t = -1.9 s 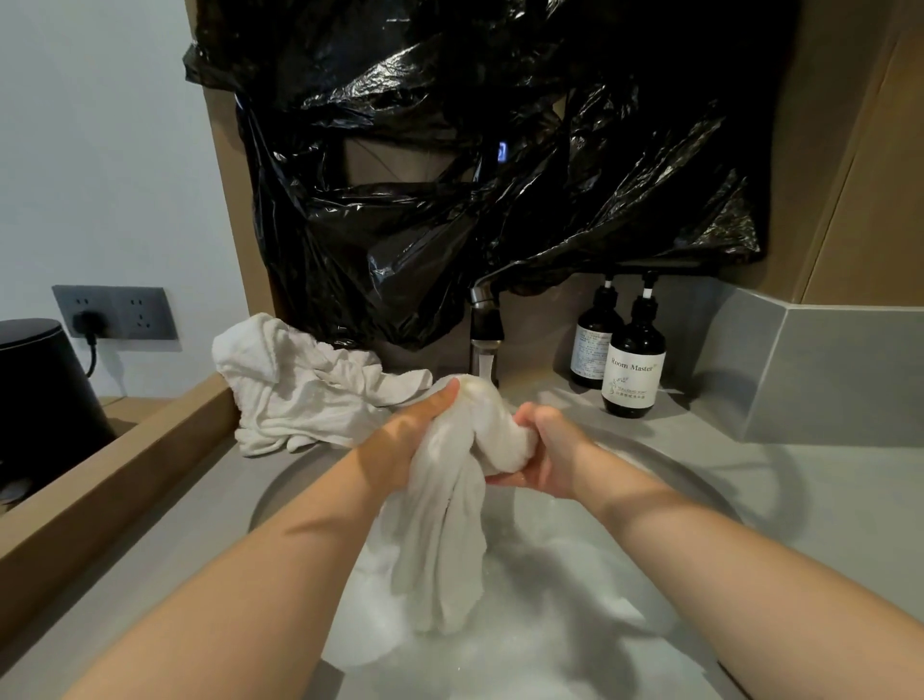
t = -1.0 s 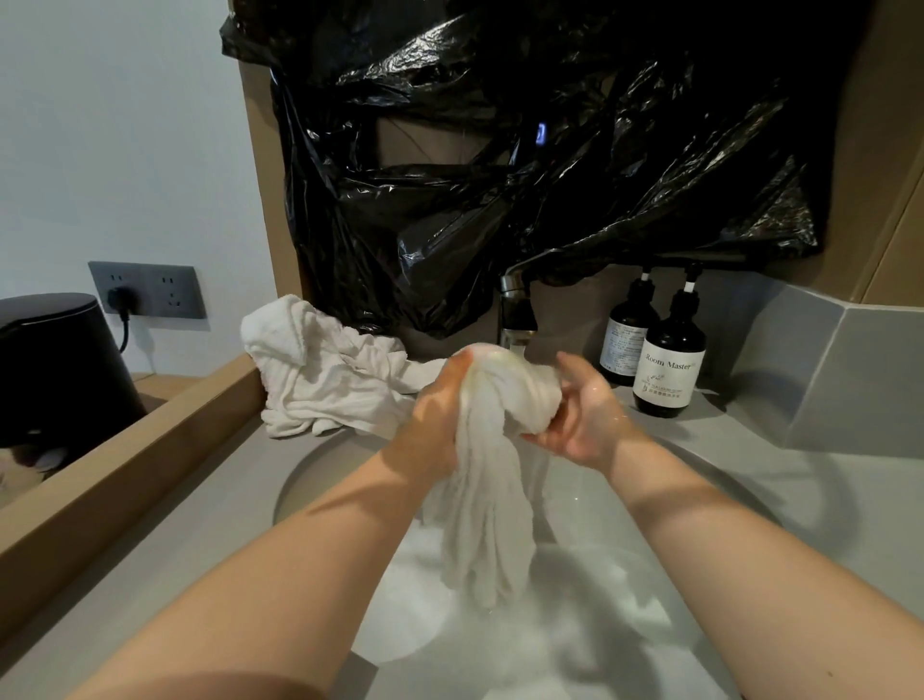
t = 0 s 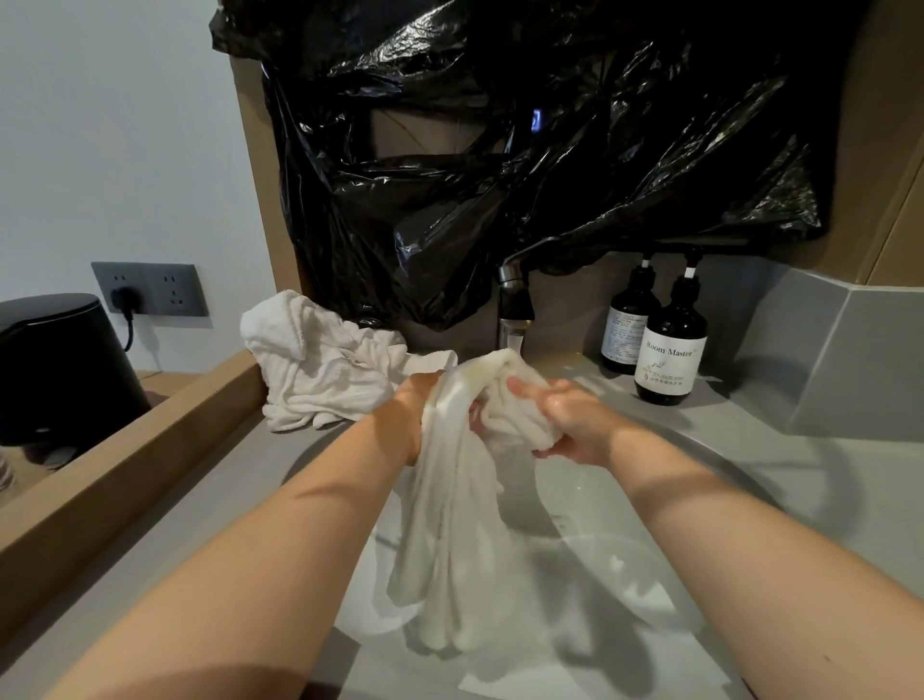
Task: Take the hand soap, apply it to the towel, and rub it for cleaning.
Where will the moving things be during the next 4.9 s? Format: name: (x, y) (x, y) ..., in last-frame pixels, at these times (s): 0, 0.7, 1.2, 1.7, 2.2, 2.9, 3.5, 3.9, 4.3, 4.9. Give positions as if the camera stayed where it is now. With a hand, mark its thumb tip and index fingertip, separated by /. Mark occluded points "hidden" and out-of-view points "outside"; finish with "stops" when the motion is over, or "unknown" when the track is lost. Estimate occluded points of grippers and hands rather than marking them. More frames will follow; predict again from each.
wet white towel: (462, 476) (496, 447) (466, 465) (484, 465) (488, 459) (495, 489) (504, 469) (530, 466) (554, 484) (532, 505)
left hand: (447, 379)/(460, 387) (524, 442)/(528, 395) (469, 360)/(485, 387) (485, 353)/(497, 386) (490, 341)/(487, 377) (490, 356)/(493, 390) (495, 341)/(499, 366) (529, 483)/(522, 454) (455, 338)/(485, 366) (495, 374)/(529, 424)
right hand: (495, 377)/(507, 395) (557, 361)/(556, 354) (522, 415)/(517, 415) (531, 370)/(536, 400) (511, 359)/(514, 393) (534, 360)/(534, 395) (540, 340)/(534, 375) (556, 322)/(525, 351) (527, 360)/(528, 385) (527, 389)/(529, 412)

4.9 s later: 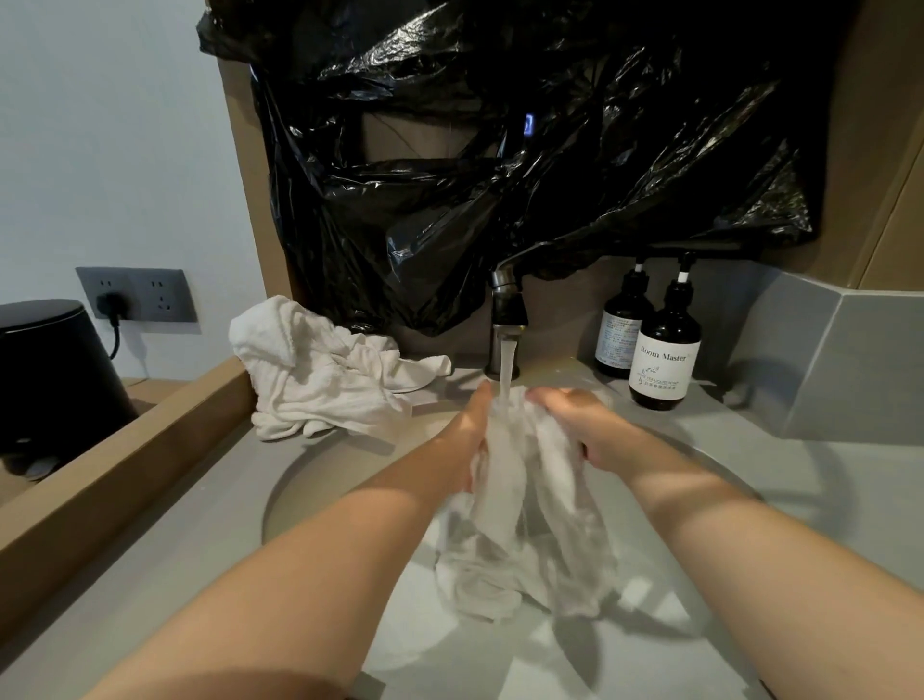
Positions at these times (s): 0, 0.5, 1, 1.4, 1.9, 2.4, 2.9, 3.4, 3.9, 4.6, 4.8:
wet white towel: (527, 512) (542, 534) (533, 526) (511, 517) (518, 551) (512, 511) (501, 519) (531, 473) (543, 448) (519, 563) (508, 571)
left hand: (489, 381)/(523, 430) (514, 419)/(516, 439) (494, 471)/(483, 458) (474, 376)/(504, 407) (479, 454)/(488, 436) (534, 486)/(534, 436) (496, 428)/(500, 435) (529, 434)/(516, 423) (558, 484)/(543, 443) (469, 597)/(494, 501) (441, 594)/(494, 502)
right hand: (521, 395)/(523, 418) (557, 402)/(549, 426) (535, 466)/(531, 448) (515, 377)/(512, 405) (540, 505)/(589, 514) (527, 431)/(519, 443) (584, 501)/(558, 501) (521, 341)/(531, 348) (541, 263)/(531, 275) (564, 517)/(568, 489) (565, 610)/(534, 516)

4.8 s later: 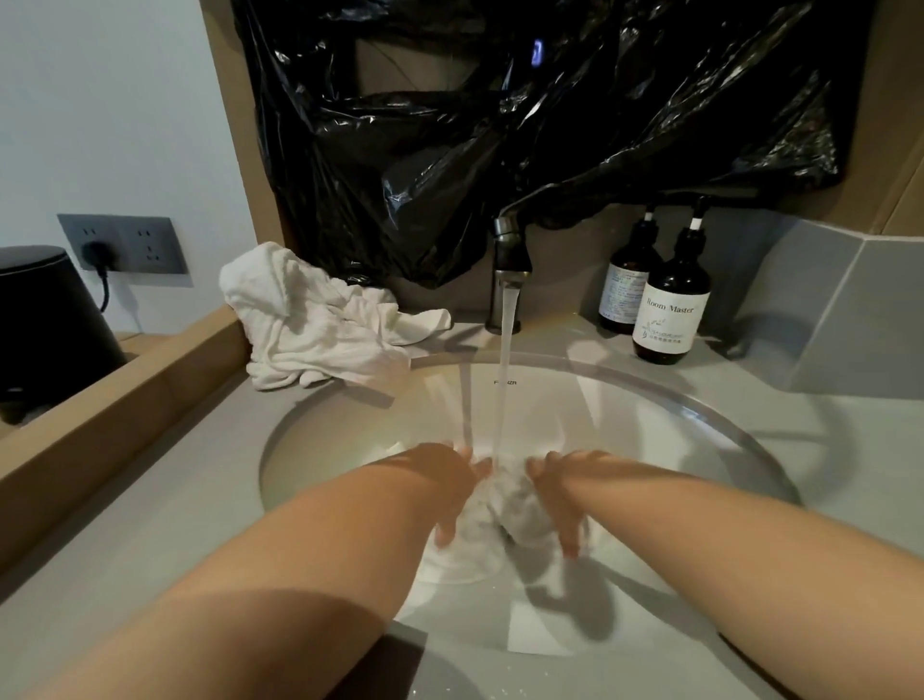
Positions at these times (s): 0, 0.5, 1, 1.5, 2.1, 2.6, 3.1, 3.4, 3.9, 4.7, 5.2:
wet white towel: (505, 520) (498, 441) (489, 508) (511, 520) (511, 522) (536, 474) (515, 521) (513, 477) (502, 427) (491, 421) (499, 496)
left hand: (440, 541)/(493, 454) (481, 396)/(486, 401) (483, 441)/(472, 411) (429, 511)/(481, 450) (473, 549)/(490, 467) (480, 483)/(484, 470) (477, 563)/(480, 471) (474, 445)/(487, 425) (492, 350)/(499, 372) (478, 350)/(496, 368) (469, 432)/(464, 437)
right hand: (561, 555)/(533, 468) (504, 351)/(505, 369) (526, 437)/(544, 430) (570, 479)/(543, 475) (547, 517)/(537, 505) (576, 413)/(555, 410) (532, 546)/(536, 490) (549, 457)/(532, 433) (518, 338)/(528, 331) (515, 347)/(519, 366) (501, 439)/(505, 446)

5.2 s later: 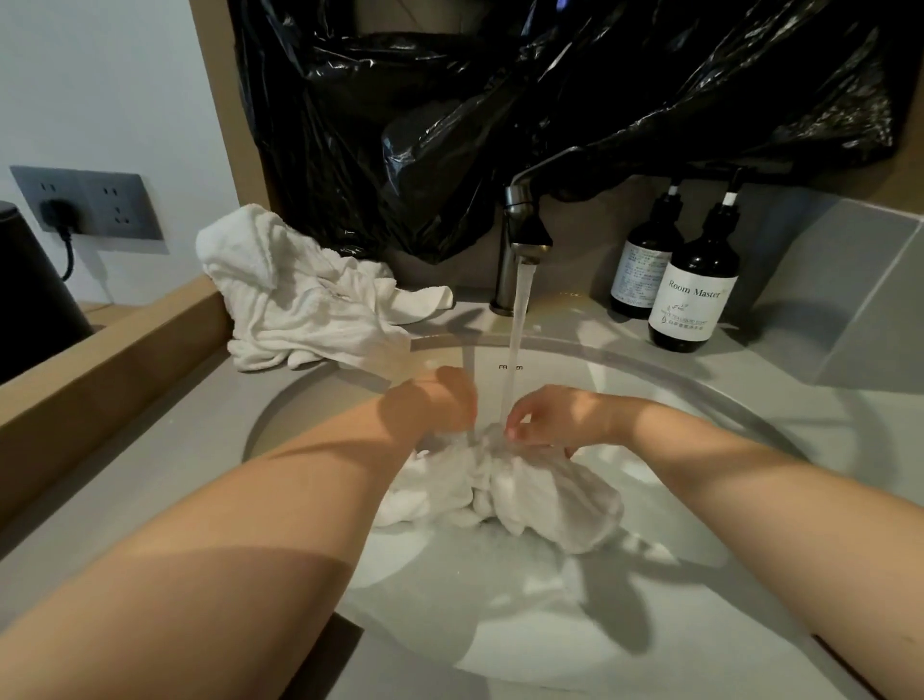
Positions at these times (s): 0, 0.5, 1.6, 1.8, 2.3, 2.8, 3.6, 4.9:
wet white towel: (502, 488) (499, 476) (502, 428) (497, 489) (500, 505) (525, 422) (494, 430) (489, 475)
left hand: (471, 420)/(465, 425) (493, 476)/(500, 410) (489, 450)/(478, 431) (472, 462)/(466, 445) (444, 530)/(477, 434) (505, 373)/(512, 390) (485, 331)/(512, 351) (484, 360)/(482, 370)
right hand: (506, 428)/(509, 435) (558, 473)/(555, 461) (615, 341)/(634, 350) (580, 441)/(582, 448) (562, 560)/(522, 462) (567, 379)/(570, 386) (503, 323)/(507, 341) (534, 387)/(546, 417)

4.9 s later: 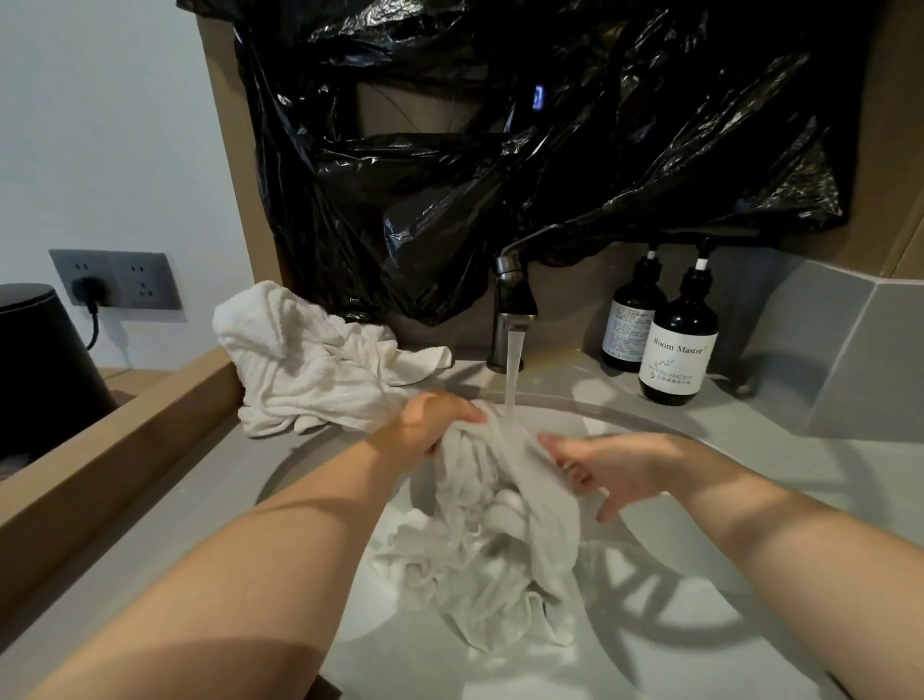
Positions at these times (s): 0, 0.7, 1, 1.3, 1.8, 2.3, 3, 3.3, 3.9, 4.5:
wet white towel: (491, 534) (511, 526) (505, 517) (512, 516) (504, 511) (500, 512) (523, 519) (522, 514) (522, 483) (540, 411)
left hand: (482, 418)/(480, 427) (533, 433)/(533, 425) (505, 391)/(510, 395) (482, 380)/(493, 398) (508, 378)/(518, 388) (491, 381)/(507, 399) (489, 480)/(496, 465) (513, 459)/(520, 442) (520, 410)/(507, 396) (549, 358)/(512, 343)
right hand: (531, 444)/(545, 473) (536, 405)/(521, 414) (517, 470)/(523, 495) (559, 441)/(528, 433) (526, 357)/(521, 387) (524, 377)/(515, 402) (587, 522)/(558, 521) (532, 405)/(517, 489) (520, 368)/(533, 359) (576, 218)/(557, 200)

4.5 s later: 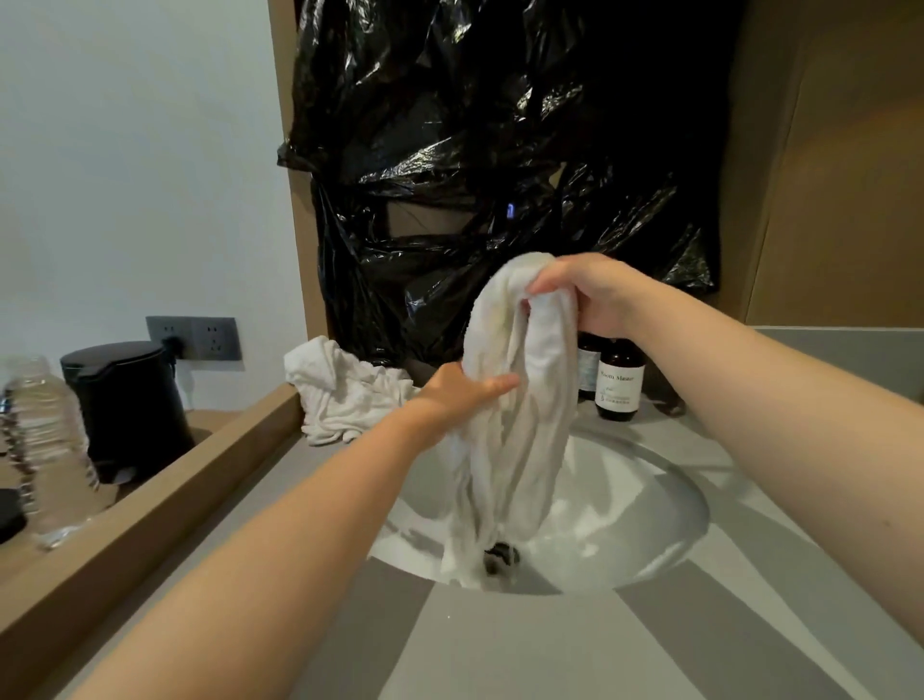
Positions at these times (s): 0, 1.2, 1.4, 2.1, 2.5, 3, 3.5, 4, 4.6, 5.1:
wet white towel: (513, 411) (493, 393) (489, 415) (473, 466) (449, 489) (467, 496) (464, 476) (461, 491) (473, 498) (468, 490)
left hand: (517, 377)/(495, 372) (543, 412)/(467, 358) (494, 427)/(486, 420) (465, 422)/(465, 417) (468, 463)/(469, 433) (510, 450)/(500, 446) (489, 424)/(482, 441) (493, 406)/(482, 429) (500, 423)/(495, 448) (494, 413)/(493, 442)
right hand: (524, 296)/(517, 283) (476, 280)/(480, 263) (538, 325)/(530, 318) (513, 420)/(495, 471) (495, 453)/(498, 430) (504, 449)/(517, 415) (538, 386)/(492, 438) (498, 440)/(496, 419) (508, 434)/(515, 416) (497, 432)/(506, 429)

